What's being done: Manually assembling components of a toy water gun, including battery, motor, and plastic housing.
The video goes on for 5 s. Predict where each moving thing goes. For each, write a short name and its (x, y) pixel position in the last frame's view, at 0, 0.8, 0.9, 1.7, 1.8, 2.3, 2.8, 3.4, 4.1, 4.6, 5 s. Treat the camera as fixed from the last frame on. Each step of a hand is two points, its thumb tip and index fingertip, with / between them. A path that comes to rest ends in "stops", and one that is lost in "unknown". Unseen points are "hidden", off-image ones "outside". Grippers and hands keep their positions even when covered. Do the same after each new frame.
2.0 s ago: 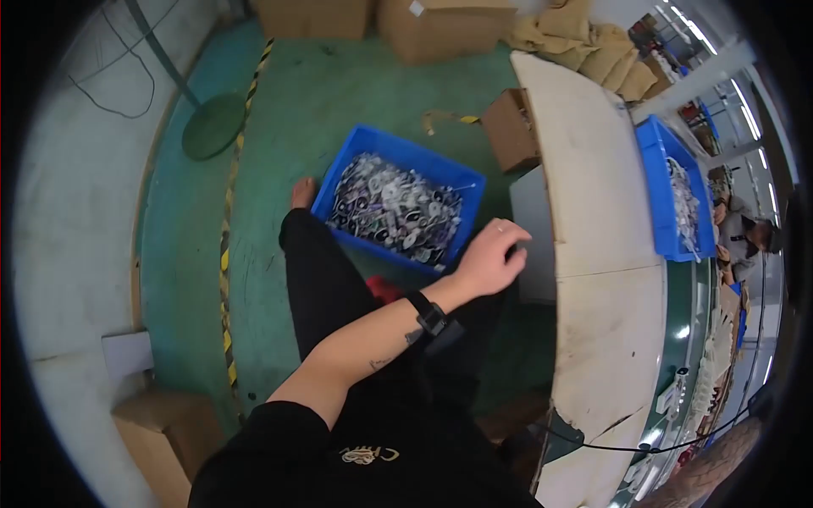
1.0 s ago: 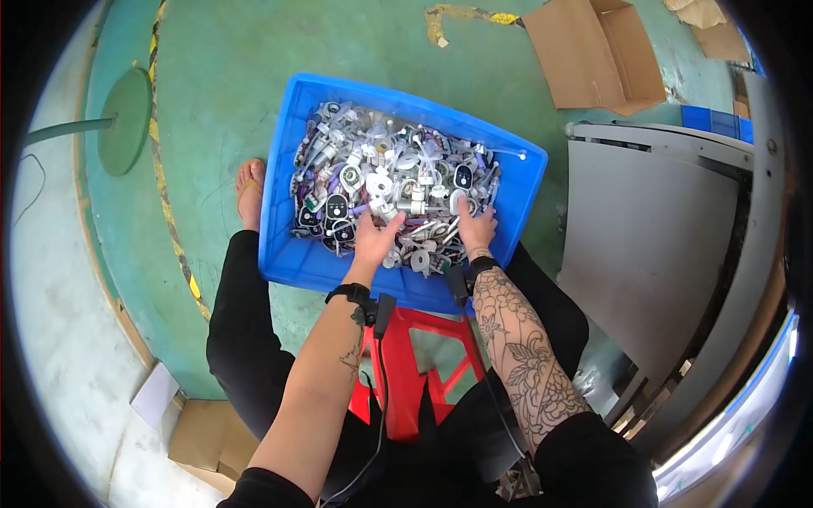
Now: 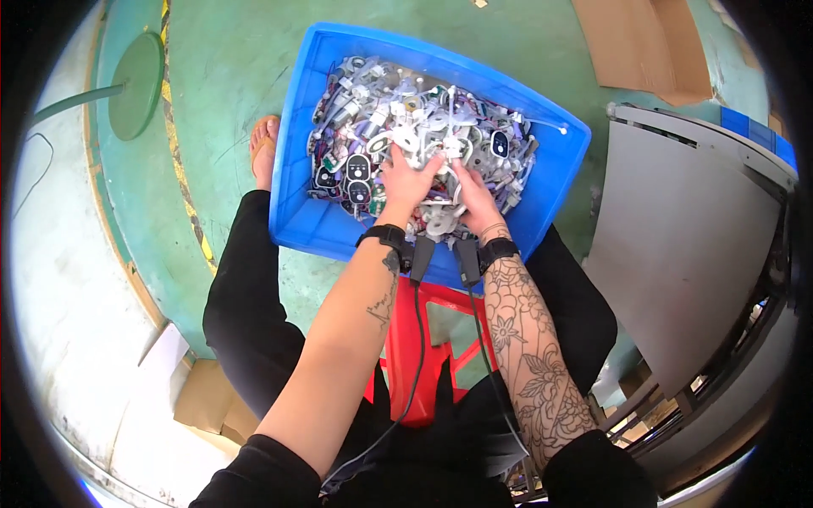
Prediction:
bunch of wired motor and pump assemblies: (432, 165) (437, 167) (437, 168) (482, 201) (487, 202) (570, 271) (653, 380) hidden hidden hidden hidden
left hand: (442, 158)/(392, 144) (445, 165)/(410, 151) (444, 169)/(411, 158) (518, 217)/(481, 185) (541, 227)/(499, 185) (620, 310)/(582, 249) (707, 427)/(724, 342) unknown
right hand: (457, 160)/(456, 170) (460, 162)/(446, 167) (459, 164)/(446, 168) (526, 195)/(496, 182) (545, 202)/(507, 185) (621, 266)/(589, 230) (712, 387)/(717, 383) unknown

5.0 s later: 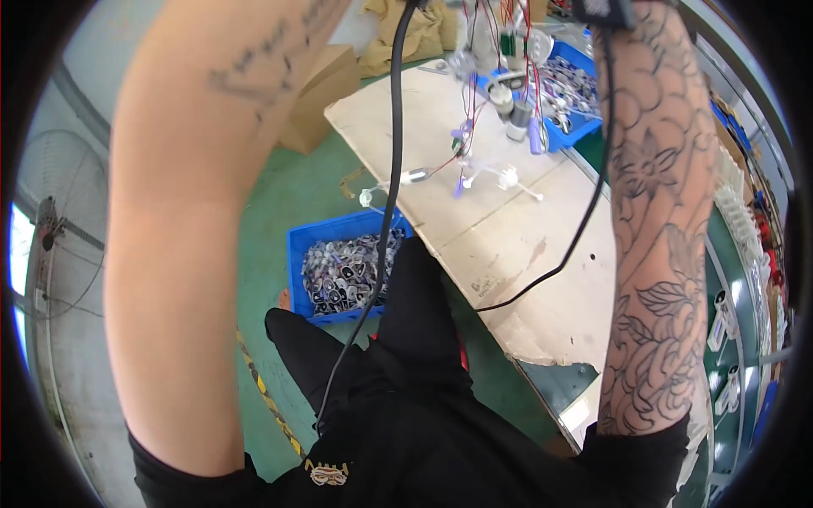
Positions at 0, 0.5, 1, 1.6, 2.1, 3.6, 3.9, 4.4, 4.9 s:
bunch of wired motor and pump assemblies: (498, 57) (481, 97) (468, 146) (458, 141) (442, 120) hidden hidden hidden hidden
right hand: outside (501, 39)/(484, 39) (497, 91)/(480, 103) (512, 191)/(533, 147) (495, 170)/(511, 129) (356, 271)/(373, 274) (348, 265)/(363, 268) (340, 266)/(359, 270) (341, 267)/(362, 266)

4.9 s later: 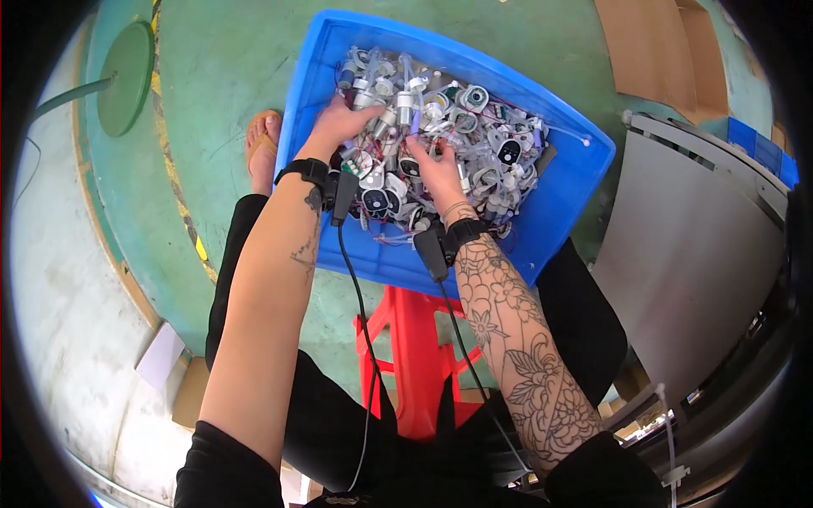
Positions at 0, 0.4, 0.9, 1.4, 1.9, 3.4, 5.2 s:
bunch of wired motor and pump assemblies: (390, 137) (373, 141) (380, 137) (391, 139) (391, 149) (385, 136) (702, 328)
left hand: (380, 112)/(343, 98) (370, 121)/(355, 117) (373, 120)/(348, 122) (387, 122)/(362, 125) (398, 137)/(384, 135) (416, 67)/(389, 64) unknown
right hand: (409, 141)/(440, 142) (402, 141)/(424, 146) (407, 140)/(416, 142) (410, 144)/(431, 145) (419, 152)/(427, 150) (442, 89)/(429, 57) (770, 344)/(773, 330)

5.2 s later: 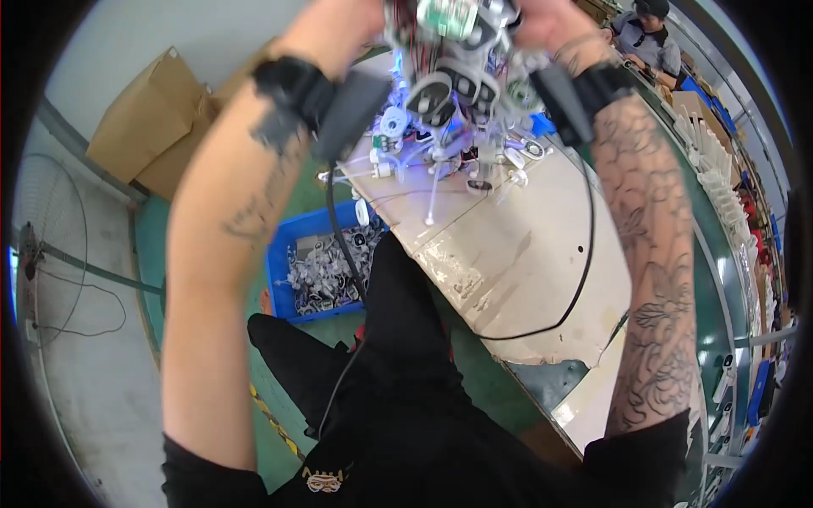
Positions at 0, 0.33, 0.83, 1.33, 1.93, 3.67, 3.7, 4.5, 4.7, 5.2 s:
bunch of wired motor and pump assemblies: (451, 57) (431, 131) (423, 138) (429, 140) (440, 130) (448, 142) (449, 142) (433, 142) stops
wired assembly with glowing blue LED: hidden (416, 161) (380, 162) hidden hidden hidden hidden (389, 160) stops
left hand: outside (411, 67)/(414, 82) (381, 93)/(382, 106) (371, 139)/(362, 132) (419, 121)/(403, 98) (476, 145)/(490, 118) (476, 145)/(491, 118) (357, 210)/(350, 192) (365, 187)/(358, 168) (389, 146)/(384, 122)
right hand: outside (454, 68)/(447, 79) (494, 123)/(493, 115) (506, 149)/(506, 124) (472, 134)/(472, 111) (487, 163)/(477, 129) (489, 162)/(478, 128) (526, 269)/(522, 250) (475, 259)/(471, 232) (467, 128)/(472, 141)

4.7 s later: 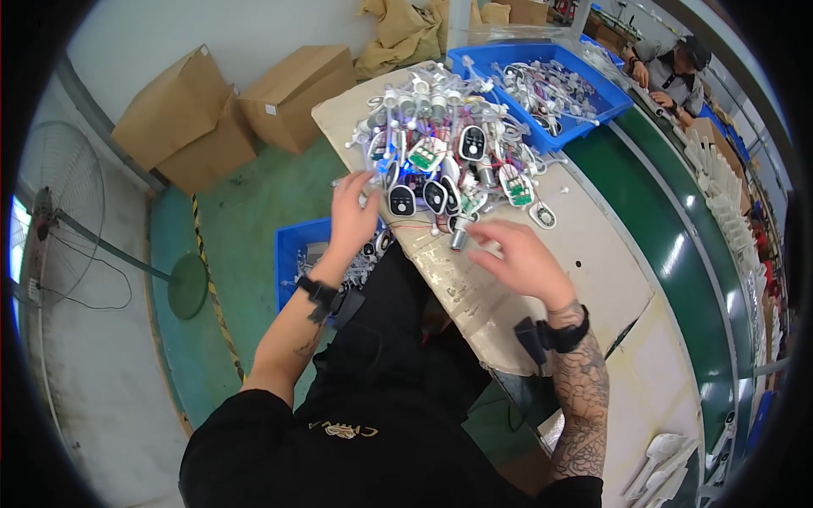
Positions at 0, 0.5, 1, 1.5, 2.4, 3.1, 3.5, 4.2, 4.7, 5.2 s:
left hand: (375, 192)/(370, 173) (400, 156)/(398, 133) (421, 180)/(400, 133) (398, 120)/(398, 126) (407, 133)/(400, 131) (476, 140)/(453, 102) (413, 145)/(425, 118) (411, 148)/(403, 140) (413, 131)/(400, 126) (398, 163)/(400, 162)
right hand: (471, 262)/(469, 238) (472, 141)/(478, 155) (472, 152)/(479, 152) (444, 178)/(478, 135) (479, 162)/(489, 146) (433, 182)/(461, 127) (456, 183)/(460, 144) (476, 189)/(493, 155) (380, 191)/(375, 171) (430, 184)/(433, 179)

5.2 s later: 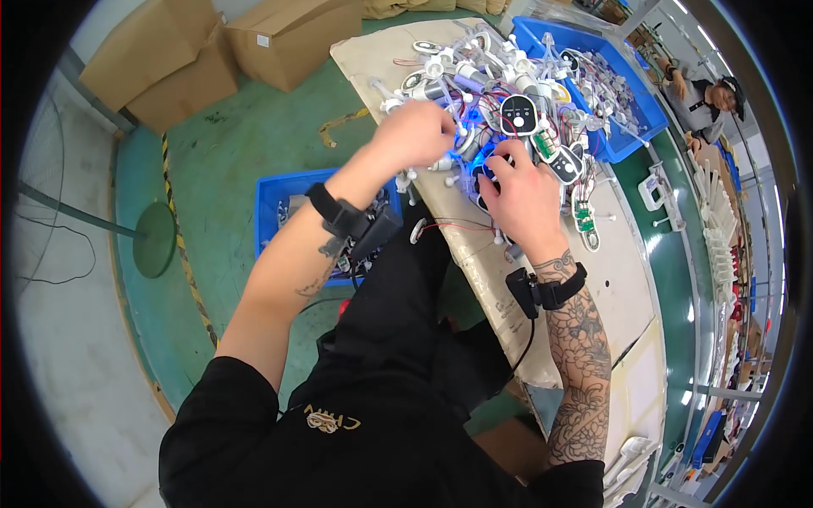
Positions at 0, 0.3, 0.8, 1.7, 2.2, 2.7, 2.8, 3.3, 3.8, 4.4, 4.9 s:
wired assembly with glowing blue LED: (462, 142) (460, 133) (449, 124) (392, 26) (462, 2) (518, 23) (523, 17) (589, 131) (511, 277) (509, 273) (476, 218)
wired assembly with green circuit board: hidden hidden hidden hidden hidden hidden hidden hidden (469, 109) (463, 115) (530, 58)
left hand: (447, 140)/(446, 138) (450, 142)/(443, 135) (449, 139)/(435, 129) (393, 29)/(394, 37) outside outside outside (582, 126)/(581, 123) (504, 263)/(518, 252) (492, 275)/(505, 255) (473, 283)/(492, 259)
right hand: (490, 180)/(494, 174) (512, 184)/(511, 169) (513, 184)/(511, 172) (507, 186)/(507, 175) (499, 185)/(499, 176) (506, 189)/(506, 177) (503, 186)/(503, 172) (610, 157)/(603, 148) (459, 154)/(457, 130) (457, 141)/(447, 127) (531, 65)/(536, 49)

